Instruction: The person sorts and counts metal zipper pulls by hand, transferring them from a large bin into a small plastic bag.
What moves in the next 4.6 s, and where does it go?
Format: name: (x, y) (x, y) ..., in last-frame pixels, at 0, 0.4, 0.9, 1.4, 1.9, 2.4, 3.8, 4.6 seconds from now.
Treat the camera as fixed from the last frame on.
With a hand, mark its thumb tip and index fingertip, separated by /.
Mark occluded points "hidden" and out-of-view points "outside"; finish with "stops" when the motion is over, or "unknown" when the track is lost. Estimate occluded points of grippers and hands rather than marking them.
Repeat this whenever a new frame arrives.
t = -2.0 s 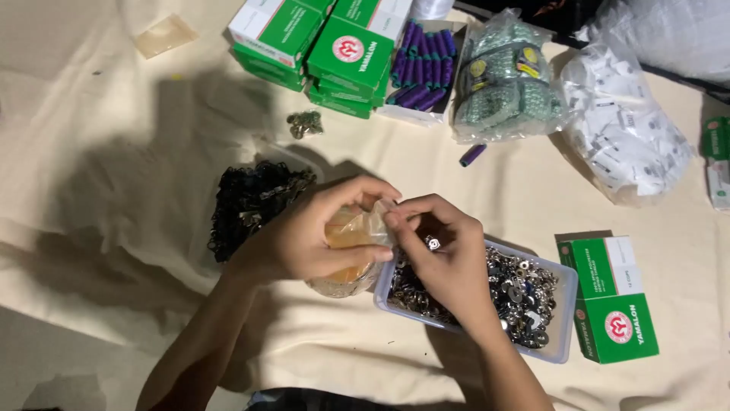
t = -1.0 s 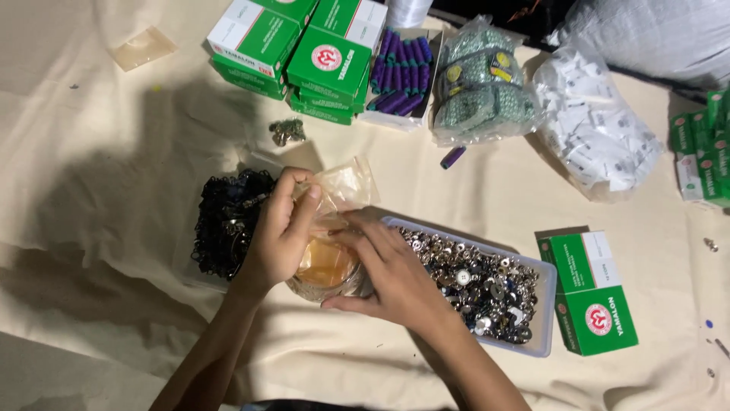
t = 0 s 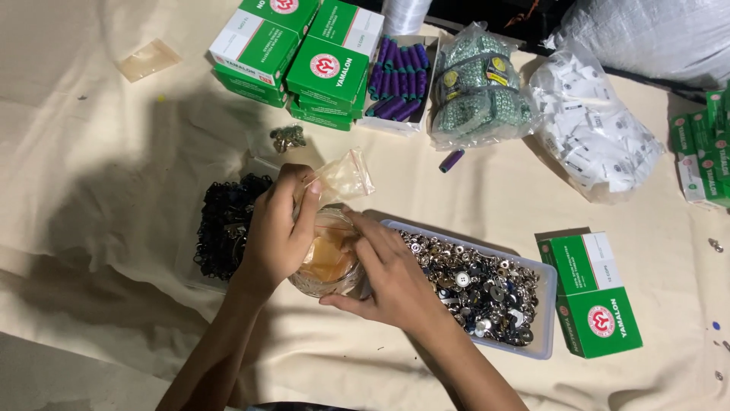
small clear zip bag: (342, 179) (281, 198) (228, 172) (273, 258) (190, 231) hidden (289, 179) hidden
round clear jar of small bags: (327, 253) (322, 225) (322, 220) (322, 220) (318, 227) (280, 312) (277, 336) (326, 227)
clear tub of dark zipper pulls: (235, 227) (235, 227) (235, 227) (235, 227) (242, 227) (280, 196) (321, 205) (245, 209)
left hand: (314, 182)/(315, 180) (251, 205)/(257, 208) (199, 177)/(204, 172) (259, 247)/(274, 251) (220, 222)/(169, 198) (229, 168)/(239, 156) (305, 184)/(306, 187) (209, 204)/(218, 216)
right hand: (324, 305)/(345, 253) (321, 277)/(344, 219) (457, 301)/(475, 277) (514, 266)/(509, 264) (291, 269)/(332, 187) (261, 354)/(288, 267) (286, 381)/(282, 343) (295, 264)/(327, 226)

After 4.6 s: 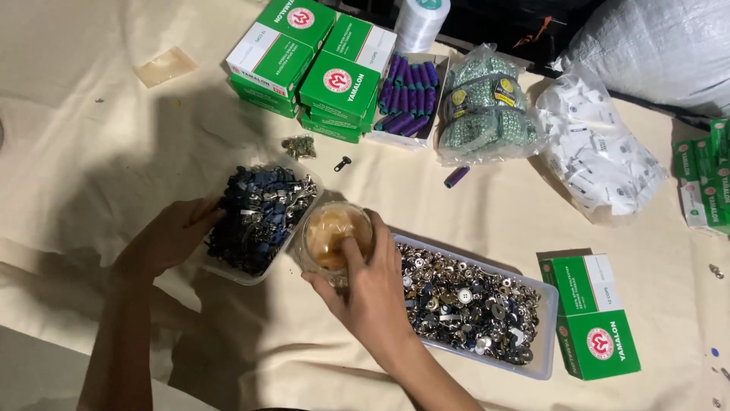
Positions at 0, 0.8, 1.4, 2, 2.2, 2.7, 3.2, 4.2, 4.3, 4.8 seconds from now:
small clear zip bag: hidden (257, 276) (347, 256) (442, 236) (441, 237) (457, 248) (440, 270) (457, 253) (454, 256) (443, 262)
round clear jar of small bags: (336, 240) (338, 238) (346, 225) stops
clear tub of dark zipper pulls: (258, 218) (258, 217) (256, 233) stops
left hand: (222, 211)/(230, 223) (279, 270)/(268, 272) (276, 301)/(278, 285) (444, 242)/(461, 203) (446, 246)/(458, 219) (436, 250)/(447, 233) (452, 281)/(460, 237) (434, 251)/(459, 229) (432, 254)/(453, 241) (445, 273)/(455, 265)
right hand: (306, 275)/(338, 240) (325, 290)/(365, 200) (330, 303)/(376, 196) (460, 238)/(455, 237) (464, 240)/(460, 238) (475, 249)/(482, 247) (451, 262)/(455, 256) (490, 248)/(479, 253) (493, 247)/(481, 249) (450, 278)/(451, 282)

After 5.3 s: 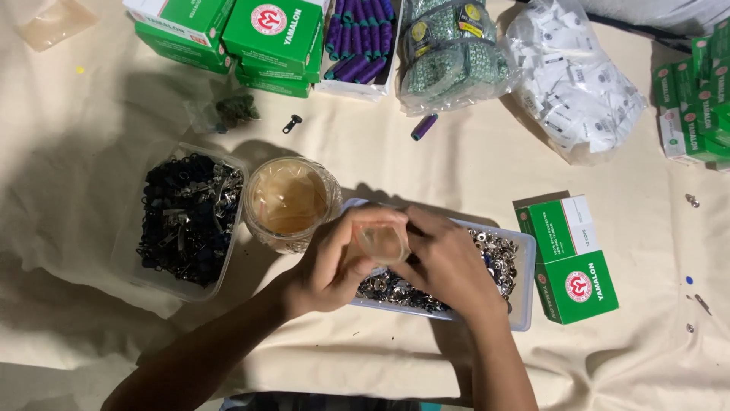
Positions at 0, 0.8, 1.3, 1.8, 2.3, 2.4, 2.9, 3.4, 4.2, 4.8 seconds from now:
small clear zip bag: (381, 242) (362, 229) (349, 243) (349, 208) (339, 212) (346, 212) (348, 213) (359, 218) (360, 217) (356, 202)
left hand: (363, 261)/(395, 214) (373, 256)/(377, 188) (368, 270)/(356, 200) (364, 222)/(368, 165) (350, 217)/(359, 179) (359, 225)/(364, 185) (361, 229)/(365, 185) (375, 238)/(381, 191) (374, 239)/(386, 190) (358, 220)/(373, 174)
right hand: (392, 254)/(406, 249) (376, 241)/(384, 246) (372, 247)/(388, 238) (376, 242)/(376, 235) (395, 237)/(395, 229) (384, 242)/(384, 228) (364, 245)/(360, 242) (402, 224)/(399, 206) (414, 220)/(403, 211) (366, 245)/(358, 234)

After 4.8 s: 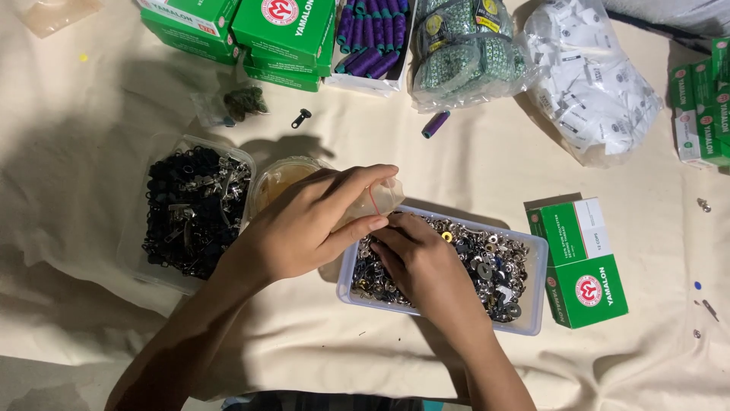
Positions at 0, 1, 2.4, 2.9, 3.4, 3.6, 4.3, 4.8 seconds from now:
small clear zip bag: (372, 203) (373, 215) (369, 239) (370, 240) (368, 245) stops
left hand: (374, 222)/(390, 175) (381, 242)/(393, 186) (389, 270)/(407, 207) (388, 273)/(406, 214) (386, 276)/(402, 217) (386, 272)/(403, 216) (383, 279)/(401, 224) (388, 283)/(398, 222)
right hand: (378, 246)/(369, 234) (396, 236)/(397, 219) (397, 243)/(403, 239) (396, 245)/(408, 229) (390, 249)/(403, 247) (394, 248)/(403, 248) (396, 252)/(403, 244) (387, 264)/(407, 246)

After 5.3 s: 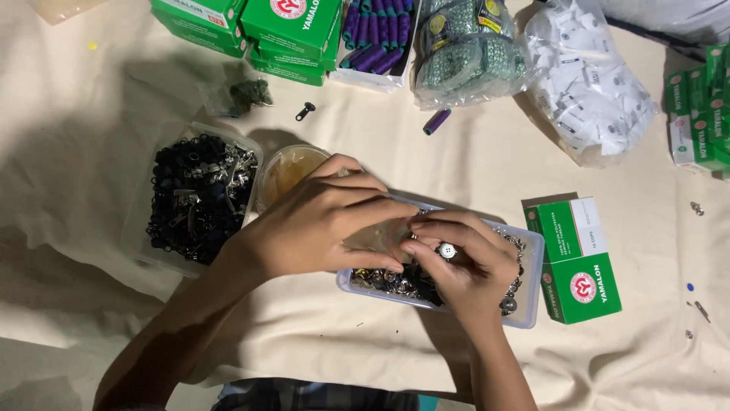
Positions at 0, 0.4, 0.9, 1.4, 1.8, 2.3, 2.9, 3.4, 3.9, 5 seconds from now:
small clear zip bag: (380, 237) (365, 332) (312, 288) (324, 285) (322, 279) (306, 303) (424, 222) (420, 221) (403, 196) (396, 196)
small silver metal fastener: hidden hidden hidden hidden hidden hidden (468, 203) (444, 220) hidden hidden
left hand: (401, 270)/(409, 212) (389, 353)/(385, 295) (304, 281)/(323, 249) (350, 290)/(342, 259) (350, 282)/(339, 260) (336, 307)/(317, 271) (442, 246)/(445, 188) (443, 251)/(445, 190) (408, 219)/(415, 166) (391, 218)/(406, 166)
right hand: (402, 244)/(418, 231) (386, 338)/(385, 318) (418, 246)/(414, 227) (411, 225)/(406, 213) (421, 232)/(409, 209) (397, 240)/(389, 220) (472, 207)/(476, 194) (446, 223)/(458, 220) (477, 218)/(462, 224) (406, 249)/(403, 237)

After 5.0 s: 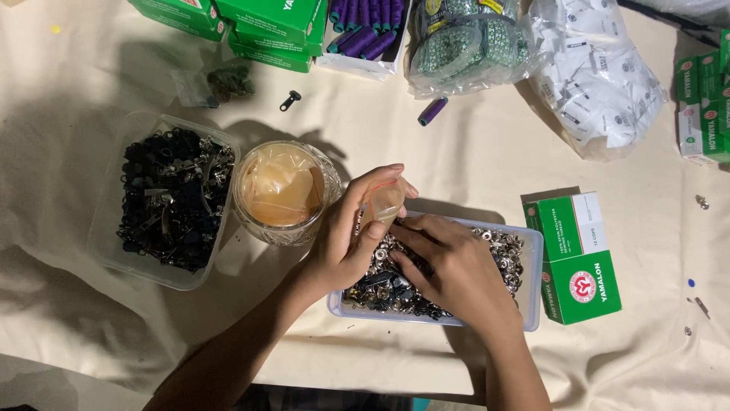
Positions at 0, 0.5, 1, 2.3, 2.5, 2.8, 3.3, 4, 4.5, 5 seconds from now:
small clear zip bag: (384, 202) (391, 203) (399, 217) (395, 226) (395, 225) (397, 228) (395, 228) stops
small silver metal fasteners: hidden (402, 232) (429, 225) (428, 223) (428, 221) (431, 221) (428, 224) stops
left hand: (379, 227)/(397, 168) (388, 220)/(405, 163) (415, 238)/(425, 174) (414, 240)/(427, 193) (414, 240)/(425, 196) (417, 239)/(429, 199) (413, 240)/(427, 203) (412, 240)/(424, 201) (413, 232)/(423, 195) (417, 235)/(422, 194)
right hand: (397, 254)/(394, 241) (401, 243)/(393, 228) (423, 231)/(418, 216) (432, 233)/(423, 209) (432, 230)/(424, 207) (431, 226)/(424, 209) (431, 225)/(420, 210) (435, 227)/(425, 217) (422, 231)/(415, 212) (421, 234)/(423, 217)

